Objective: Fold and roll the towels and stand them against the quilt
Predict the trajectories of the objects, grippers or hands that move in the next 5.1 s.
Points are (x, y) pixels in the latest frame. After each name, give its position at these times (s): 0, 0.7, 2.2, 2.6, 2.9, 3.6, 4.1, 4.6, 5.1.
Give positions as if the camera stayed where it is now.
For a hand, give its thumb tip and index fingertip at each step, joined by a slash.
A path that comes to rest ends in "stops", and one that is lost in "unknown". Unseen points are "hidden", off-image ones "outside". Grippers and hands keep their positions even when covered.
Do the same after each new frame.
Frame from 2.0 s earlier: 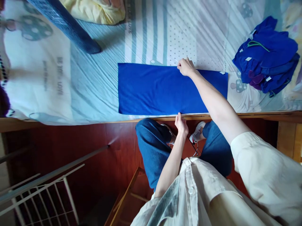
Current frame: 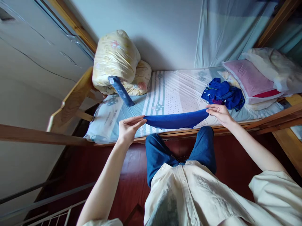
blue towel: (177, 121) (176, 113) (177, 116) stops
left hand: (148, 119)/(143, 116) (156, 99)/(153, 97) (164, 132)/(161, 128) (165, 125)/(161, 123) (165, 118)/(160, 117) (164, 107)/(160, 105) (163, 107)/(163, 106) (162, 105)/(162, 105) (164, 103)/(164, 103)
right hand: (205, 111)/(204, 107) (193, 95)/(194, 93) (191, 128)/(194, 127) (188, 122)/(194, 123) (186, 116)/(191, 117) (184, 103)/(186, 103) (183, 103)/(184, 103) (182, 101)/(184, 101) (182, 98)/(184, 101)

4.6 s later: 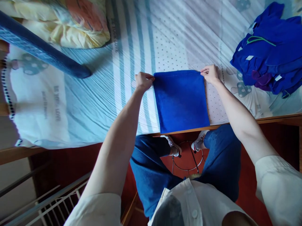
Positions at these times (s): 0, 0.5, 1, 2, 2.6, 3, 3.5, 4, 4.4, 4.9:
blue towel: (181, 101) (181, 99) (180, 94) stops
left hand: (154, 77)/(154, 77) (159, 72)/(157, 73) (163, 68)/(158, 66) (174, 102)/(168, 90) (176, 115)/(168, 103) (176, 109)/(169, 96) (166, 76)/(159, 66) (170, 116)/(164, 105) (165, 130)/(160, 120) (164, 133)/(165, 130)
right hand: (195, 70)/(198, 71) (195, 63)/(197, 69) (190, 65)/(192, 61) (180, 101)/(178, 91) (192, 112)/(193, 100) (194, 102)/(195, 90) (189, 75)/(195, 66) (193, 109)/(194, 97) (208, 123)/(206, 114) (213, 123)/(212, 120)

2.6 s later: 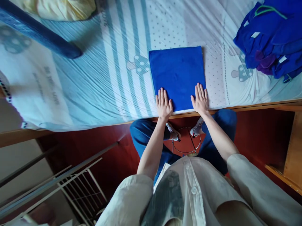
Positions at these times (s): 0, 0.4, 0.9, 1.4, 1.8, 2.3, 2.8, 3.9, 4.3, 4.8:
blue towel: (178, 78) (178, 78) (178, 78) (178, 78) (178, 78) (178, 78) (178, 78) (183, 86) (182, 87) (182, 83)
left hand: (174, 98)/(165, 86) (174, 92)/(166, 78) (162, 55)/(155, 43) (168, 99)/(162, 89) (163, 113)/(158, 104) (162, 116)/(163, 114) (162, 112)/(162, 110) unknown
right hand: (190, 95)/(191, 83) (192, 85)/(193, 72) (187, 54)/(194, 43) (191, 92)/(193, 80) (206, 107)/(204, 99) (211, 107)/(210, 104) (207, 106)/(207, 101) (208, 109)/(210, 106) (204, 113)/(204, 109) (207, 104)/(204, 102)

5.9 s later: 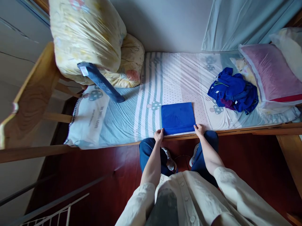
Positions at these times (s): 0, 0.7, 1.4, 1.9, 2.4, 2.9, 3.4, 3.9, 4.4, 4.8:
left hand: (163, 128)/(163, 131) (163, 127)/(163, 132) (163, 127)/(163, 132) (162, 130)/(161, 129) (168, 135)/(169, 128) (167, 133)/(169, 128) (165, 136)/(168, 131) (163, 134)/(166, 130) (164, 130)/(164, 127) (163, 130)/(163, 128)
right hand: (194, 125)/(194, 128) (196, 123)/(196, 126) (196, 123)/(196, 125) (197, 122)/(196, 123) (192, 130)/(189, 125) (193, 130)/(190, 124) (195, 132)/(192, 129) (195, 129)/(192, 126) (192, 127)/(193, 125) (193, 126)/(193, 125)

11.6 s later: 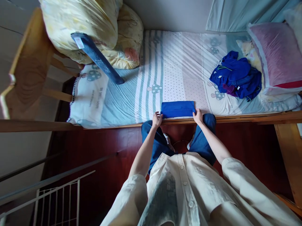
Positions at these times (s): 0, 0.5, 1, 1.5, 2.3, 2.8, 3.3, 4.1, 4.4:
blue towel: (178, 110) (178, 109) (178, 109) (178, 113) (177, 111) (177, 111) (176, 109) (174, 105) (166, 100)
left hand: (161, 114)/(159, 112) (166, 118)/(169, 110) (165, 117)/(168, 111) (162, 120)/(165, 114) (160, 110)/(160, 112) (160, 110)/(160, 112) unknown
right hand: (193, 112)/(194, 109) (190, 116)/(189, 110) (192, 114)/(188, 110) (193, 115)/(191, 112) (192, 108)/(192, 111) (192, 108)/(192, 111) (193, 117)/(195, 114) (174, 113)/(176, 99) (160, 103)/(158, 96)

